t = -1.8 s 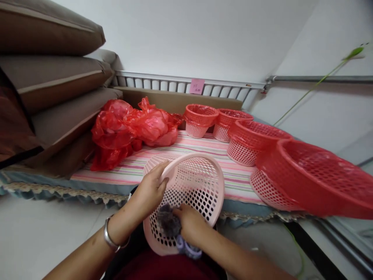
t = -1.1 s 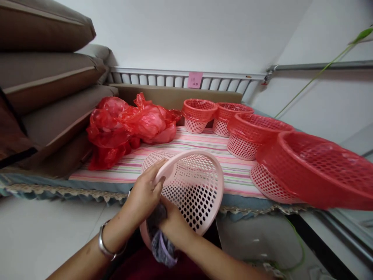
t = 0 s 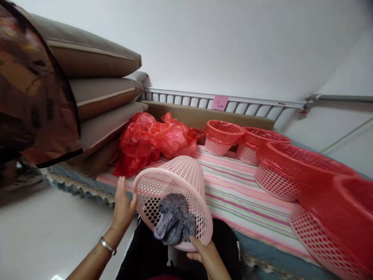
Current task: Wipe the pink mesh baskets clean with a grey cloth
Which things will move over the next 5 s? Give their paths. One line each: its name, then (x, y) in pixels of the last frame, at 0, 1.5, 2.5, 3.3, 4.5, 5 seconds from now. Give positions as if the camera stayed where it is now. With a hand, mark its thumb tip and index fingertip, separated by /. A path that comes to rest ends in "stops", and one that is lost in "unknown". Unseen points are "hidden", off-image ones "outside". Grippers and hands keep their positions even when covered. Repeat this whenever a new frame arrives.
pink mesh basket: (175, 199) (154, 192) hidden (161, 199) (162, 205) (163, 204)
grey cloth: (175, 219) (170, 208) (156, 201) (147, 194) (166, 226) (154, 219)
left hand: (139, 193)/(126, 176) (164, 228)/(175, 208) (153, 220)/(163, 209) (145, 208)/(149, 203) (163, 243)/(174, 221) (158, 223)/(158, 222)
right hand: (189, 231)/(190, 227) (172, 218)/(178, 208) unknown

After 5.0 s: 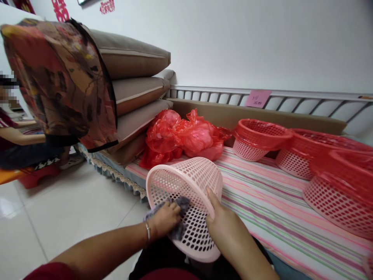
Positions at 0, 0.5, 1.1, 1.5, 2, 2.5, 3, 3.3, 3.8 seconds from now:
pink mesh basket: (186, 201) (194, 194) (198, 191) (220, 189) (251, 196) (252, 199) (264, 199) (264, 200) (259, 204)
grey cloth: (175, 213) (179, 198) (171, 206) (207, 193) (220, 208) (215, 218) (224, 219) (242, 204) (245, 221)
left hand: (180, 217)/(179, 217) (184, 210)/(190, 201) (179, 176)/(184, 160) (205, 176)/(204, 172) (224, 198)/(238, 186) (221, 200)/(237, 188) (236, 201)/(260, 186) (232, 196)/(253, 179) (261, 196)/(280, 185)
right hand: (211, 213)/(208, 187) (223, 194)/(224, 177) (175, 219)/(178, 191) (215, 194)/(210, 187) (226, 217)/(223, 204) (214, 210)/(211, 205) (224, 221)/(225, 213) (233, 201)/(232, 195) (258, 226)/(249, 219)

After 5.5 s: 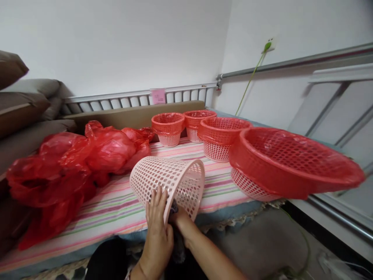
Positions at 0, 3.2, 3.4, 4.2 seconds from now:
pink mesh basket: (167, 187) (152, 179) (153, 180) (152, 186)
left hand: (163, 223)/(169, 192) (166, 213)/(169, 186) (161, 213)/(161, 186) (166, 172)/(175, 154)

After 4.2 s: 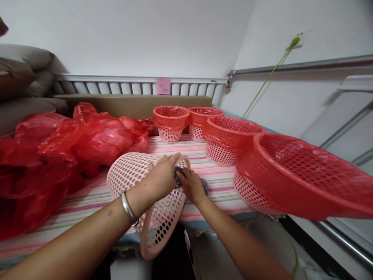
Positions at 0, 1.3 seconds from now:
grey cloth: (184, 178) (155, 246)
left hand: (167, 174)/(180, 153) (159, 184)/(176, 158)
right hand: (183, 181)/(176, 173) (140, 229)/(141, 222)

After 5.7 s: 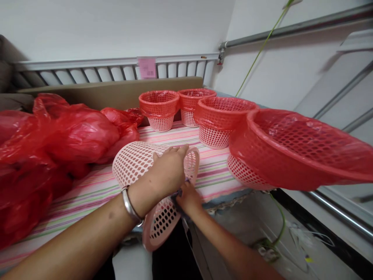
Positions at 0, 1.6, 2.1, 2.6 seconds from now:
pink mesh basket: (154, 183) (134, 199) (128, 200) (105, 209)
grey cloth: (178, 198) hidden (123, 200) (111, 209)
left hand: (176, 166)/(188, 146) (103, 238)/(105, 203) (81, 239)/(71, 214) (41, 251)/(44, 235)

